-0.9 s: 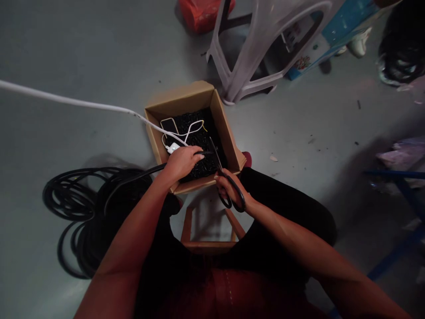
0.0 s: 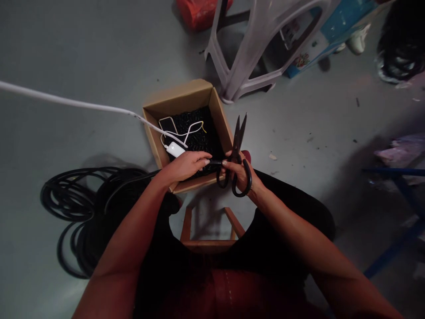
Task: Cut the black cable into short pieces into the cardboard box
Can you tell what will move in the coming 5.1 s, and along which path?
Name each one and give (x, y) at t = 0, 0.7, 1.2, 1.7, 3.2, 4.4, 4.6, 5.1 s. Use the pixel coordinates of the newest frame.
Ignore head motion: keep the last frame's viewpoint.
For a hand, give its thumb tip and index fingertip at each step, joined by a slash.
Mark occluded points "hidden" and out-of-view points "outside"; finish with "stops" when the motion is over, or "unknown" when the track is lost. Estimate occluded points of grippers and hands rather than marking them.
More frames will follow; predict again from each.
black-handled scissors: (235, 158) (222, 169) (221, 171) (221, 170) hidden (240, 155) (241, 154) (224, 170)
long black cable: (214, 163) (204, 142) (206, 145) (206, 148) (207, 154) (212, 157) (212, 153) (205, 140)
left hand: (207, 162)/(213, 159) (199, 146)/(200, 147) (201, 148)/(203, 152) (202, 151)/(202, 156) (203, 157)/(203, 161) (208, 161)/(211, 156) (208, 156)/(210, 154) (199, 144)/(201, 147)
right hand: (223, 163)/(228, 155) (213, 174)/(215, 172) stops

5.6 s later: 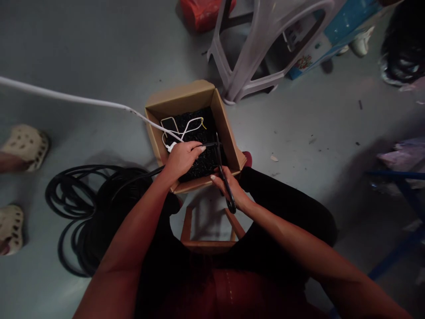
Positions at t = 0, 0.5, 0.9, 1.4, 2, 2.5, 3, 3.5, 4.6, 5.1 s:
black-handled scissors: (222, 172) (223, 171) (223, 170) (223, 170) (223, 170) (236, 159) (243, 152) (227, 169) (224, 170) (222, 171)
long black cable: (208, 144) (210, 148) (210, 150) (210, 151) (208, 154) (216, 165) (215, 161) (208, 144) (208, 147) (208, 150)
left hand: (203, 147)/(205, 150) (205, 150)/(207, 153) (206, 152)/(208, 154) (206, 153)/(207, 158) (204, 156)/(205, 154) (211, 166)/(215, 167) (210, 162)/(210, 168) (202, 148)/(205, 152) (203, 150)/(203, 158) (203, 151)/(202, 159)

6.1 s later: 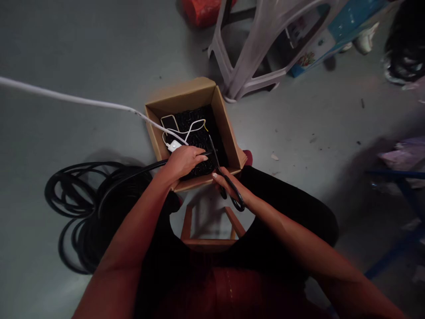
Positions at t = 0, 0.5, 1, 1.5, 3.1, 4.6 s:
black-handled scissors: (220, 171) (220, 172) (220, 173) (232, 160) (223, 168) (224, 168)
long black cable: (207, 153) (206, 154) (206, 154) (212, 160) (210, 139) (210, 145)
left hand: (205, 157)/(203, 162) (204, 157)/(200, 164) (204, 156)/(203, 161) (207, 164)/(211, 156) (205, 143)/(207, 145) (206, 148)/(207, 151)

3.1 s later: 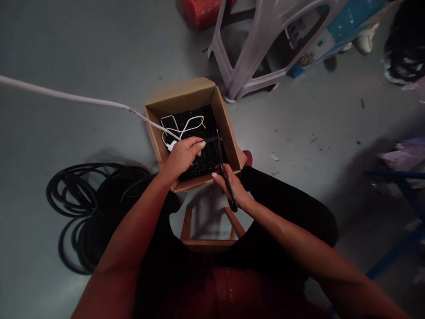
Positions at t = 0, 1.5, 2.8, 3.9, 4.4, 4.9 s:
black-handled scissors: (222, 168) (223, 169) (235, 212) hidden (225, 192) (235, 180)
long black cable: (209, 140) (209, 146) (214, 193) (213, 182) (207, 177) (200, 162)
left hand: (204, 143)/(206, 145) (205, 149)/(206, 151) (222, 203)/(198, 202) (211, 186)/(200, 193) (204, 181)/(203, 181) (194, 169)/(198, 156)
right hand: (212, 175)/(215, 169) (217, 174)/(218, 173) (227, 223)/(229, 221) unknown

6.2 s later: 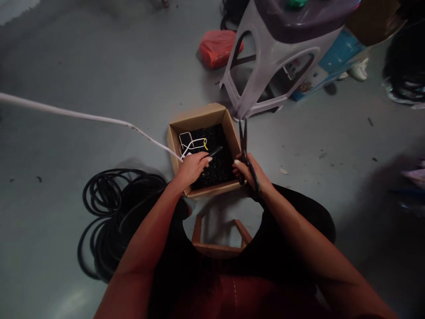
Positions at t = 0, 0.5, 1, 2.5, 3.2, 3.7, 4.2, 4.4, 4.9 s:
black-handled scissors: (244, 158) (229, 176) (231, 176) (231, 177) (238, 177) (243, 176) (244, 167) (247, 166) (244, 169)
long black cable: (214, 152) (212, 156) (216, 159) (217, 163) (221, 166) (225, 168) (225, 172) (225, 169) (222, 155)
left hand: (209, 158)/(210, 164) (207, 159)/(210, 164) (212, 162)/(213, 168) (213, 166)/(212, 173) (217, 167)/(214, 175) (221, 169)/(218, 177) (222, 177)/(226, 171) (221, 173)/(223, 169) (217, 158)/(219, 156)
right hand: (233, 161)/(236, 159) (222, 184)/(224, 180) (224, 183)/(223, 178) (226, 180)/(225, 184) unknown

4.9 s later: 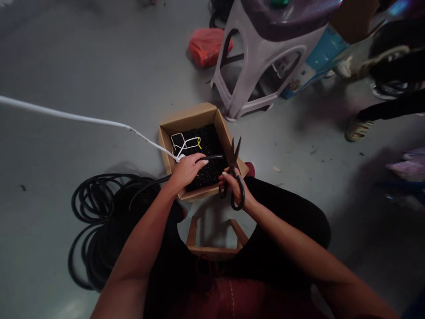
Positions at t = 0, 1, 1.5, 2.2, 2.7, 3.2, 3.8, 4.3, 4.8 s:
black-handled scissors: (233, 171) (222, 180) (221, 179) hidden hidden (223, 179) (233, 167) (234, 163) (227, 175)
long black cable: (211, 157) (209, 157) (210, 158) (208, 161) (209, 162) (207, 162) (214, 173) (217, 175) (210, 160)
left hand: (205, 160)/(207, 159) (204, 160)/(206, 161) (205, 161)/(207, 162) (204, 163)/(206, 165) (204, 163)/(205, 166) (203, 164)/(205, 163) (208, 177)/(212, 169) (213, 176)/(208, 186) (204, 163)/(202, 171)
right hand: (223, 172)/(226, 171) (213, 185)/(215, 180) (212, 185)/(214, 180) unknown

